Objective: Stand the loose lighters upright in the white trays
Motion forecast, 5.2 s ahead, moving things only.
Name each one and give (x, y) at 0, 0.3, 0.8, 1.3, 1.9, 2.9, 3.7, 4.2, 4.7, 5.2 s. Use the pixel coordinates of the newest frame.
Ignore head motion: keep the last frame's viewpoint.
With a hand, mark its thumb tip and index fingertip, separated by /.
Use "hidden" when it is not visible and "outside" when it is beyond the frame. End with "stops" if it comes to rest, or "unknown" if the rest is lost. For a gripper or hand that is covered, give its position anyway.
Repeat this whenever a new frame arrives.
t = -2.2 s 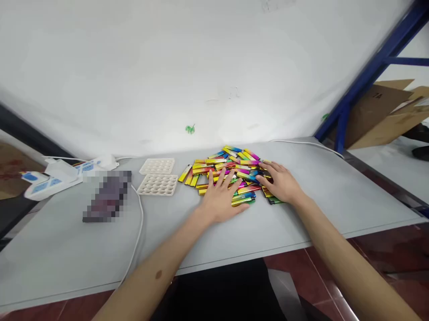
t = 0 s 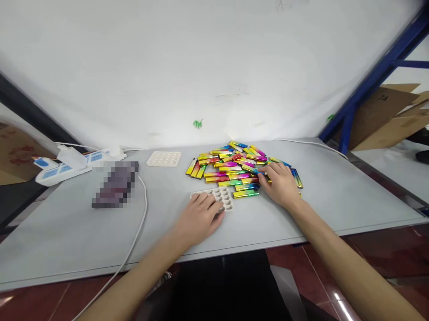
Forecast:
green and gold lighter: (246, 193) (246, 193) (246, 193) hidden hidden (230, 164) (225, 173) (203, 165) stops
left hand: (222, 212)/(220, 208) (226, 194)/(221, 194) (211, 171)/(212, 175) (247, 204)/(241, 198) (248, 205)/(241, 198) (221, 171)/(226, 167) (228, 176)/(221, 175) (198, 151)/(206, 165) (199, 150)/(207, 169) (197, 151)/(202, 176)
right hand: (260, 174)/(259, 172) (255, 167)/(253, 167) (242, 166)/(241, 169) (240, 166)/(243, 174) (242, 161)/(244, 170) (234, 166)/(238, 171) (230, 173)/(232, 171) (233, 171)/(234, 175) (234, 167)/(234, 173) (266, 150)/(233, 158)

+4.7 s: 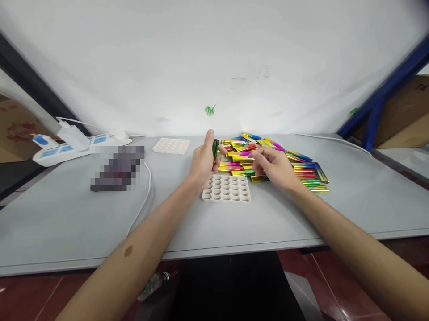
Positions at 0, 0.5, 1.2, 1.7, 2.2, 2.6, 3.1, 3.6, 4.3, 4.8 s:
green and gold lighter: (215, 150) (215, 151) (209, 150) (213, 151) (212, 156) (211, 160) (212, 166) (211, 167) stops
green and gold lighter: hidden hidden hidden hidden hidden hidden (243, 172) (243, 172) (239, 173) (235, 164)
left hand: (214, 129)/(221, 153) (211, 131)/(216, 159) (207, 133)/(211, 155) (211, 136)/(214, 156) unknown
right hand: (253, 151)/(251, 160) (297, 128)/(251, 142) (295, 132)/(249, 143) (294, 130)/(250, 145) (291, 128)/(258, 143) (287, 128)/(258, 144) (253, 153)/(249, 159) (250, 174)/(248, 171) (246, 175)/(244, 173) (241, 166)/(239, 161)

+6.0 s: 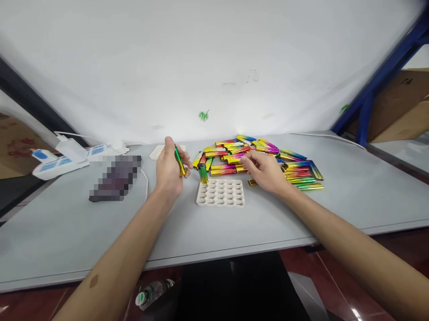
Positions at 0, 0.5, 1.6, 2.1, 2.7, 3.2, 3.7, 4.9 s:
green and gold lighter: (180, 161) (178, 159) (180, 159) (175, 147) (214, 169) (212, 172) stops
red and gold lighter: (224, 171) (224, 171) (224, 171) (224, 171) (224, 171) (224, 171) (224, 171) (186, 151)
left hand: (171, 133)/(180, 153) (169, 137)/(183, 161) (181, 151)/(186, 153) (185, 147)/(176, 146) (216, 171)/(218, 165) (212, 174)/(216, 167) (213, 175)/(220, 163) (187, 140)/(198, 149)
right hand: (242, 157)/(246, 168) (241, 160)/(244, 169) (239, 162)/(245, 172) (239, 169)/(236, 166) (235, 175)/(233, 168) (236, 175)/(233, 169) (236, 170)/(235, 171) (234, 170)/(228, 166)

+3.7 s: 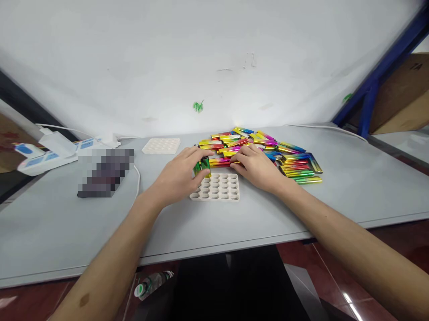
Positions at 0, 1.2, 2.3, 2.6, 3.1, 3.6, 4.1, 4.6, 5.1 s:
red and gold lighter: (221, 165) (177, 144) (170, 150) (176, 151) (182, 148) (200, 153) (197, 155) (197, 168) (195, 168)
left hand: (206, 169)/(214, 156) (174, 130)/(188, 141) (163, 128)/(176, 149) (170, 126)/(182, 152) (190, 142)/(185, 146) (213, 154)/(210, 145) (203, 160)/(201, 140) (198, 162)/(199, 157) (196, 162)/(196, 159)
right hand: (231, 164)/(231, 164) (228, 164)/(223, 160) (232, 159)/(230, 164) (229, 166)/(228, 163) (233, 162)/(231, 160) stops

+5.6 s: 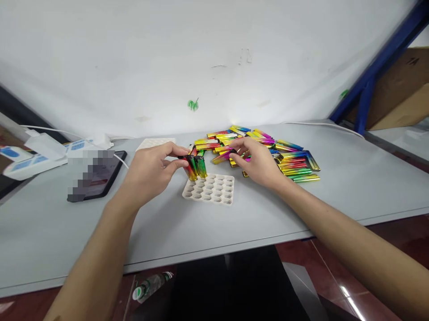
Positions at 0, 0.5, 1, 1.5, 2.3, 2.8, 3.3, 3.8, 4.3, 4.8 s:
white plastic tray: (209, 189) (209, 189) (211, 175) stops
red and gold lighter: (190, 169) (192, 168) (189, 157) (188, 161) stops
magenta and gold lighter: (224, 157) (226, 156) (233, 153) (210, 168) (166, 156) (163, 154) (162, 157) (165, 157) (163, 145) (193, 153)
left hand: (185, 161)/(188, 158) (194, 164)/(196, 154) (194, 158)/(192, 144) (220, 173)/(218, 164) (162, 133)/(173, 159) (158, 133)/(173, 156) (162, 143)/(172, 151) (166, 142)/(177, 147) (167, 138)/(167, 142) (199, 153)/(202, 145)
right hand: (233, 156)/(229, 150) (233, 152)/(231, 146) (240, 140)/(241, 138) (220, 163)/(225, 163) (233, 147)/(235, 157) (233, 149)/(233, 157) (233, 150)/(234, 159) (232, 151)/(233, 158) (234, 148)/(235, 156) (234, 148)/(234, 154)

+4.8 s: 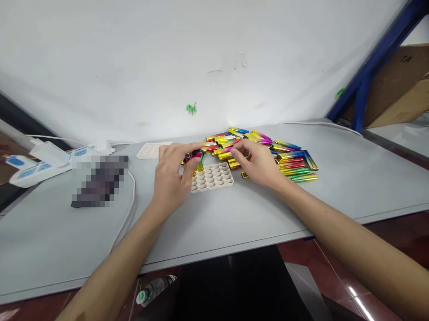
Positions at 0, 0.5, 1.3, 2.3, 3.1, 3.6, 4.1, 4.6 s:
magenta and gold lighter: (193, 158) (200, 165) (196, 164) hidden (197, 163) stops
red and gold lighter: hidden hidden (208, 151) (198, 164) (169, 164) (175, 165) (175, 165) (163, 162)
left hand: (199, 157)/(202, 149) (200, 162)/(204, 157) (199, 163)/(201, 155) (203, 169)/(202, 162) (164, 144)/(175, 166) (170, 139)/(185, 164) (181, 141)/(180, 156) (162, 146)/(170, 157)
right hand: (233, 151)/(233, 156) (233, 154)/(233, 159) (211, 151)/(210, 148) (233, 139)/(227, 150) (233, 145)/(230, 153) stops

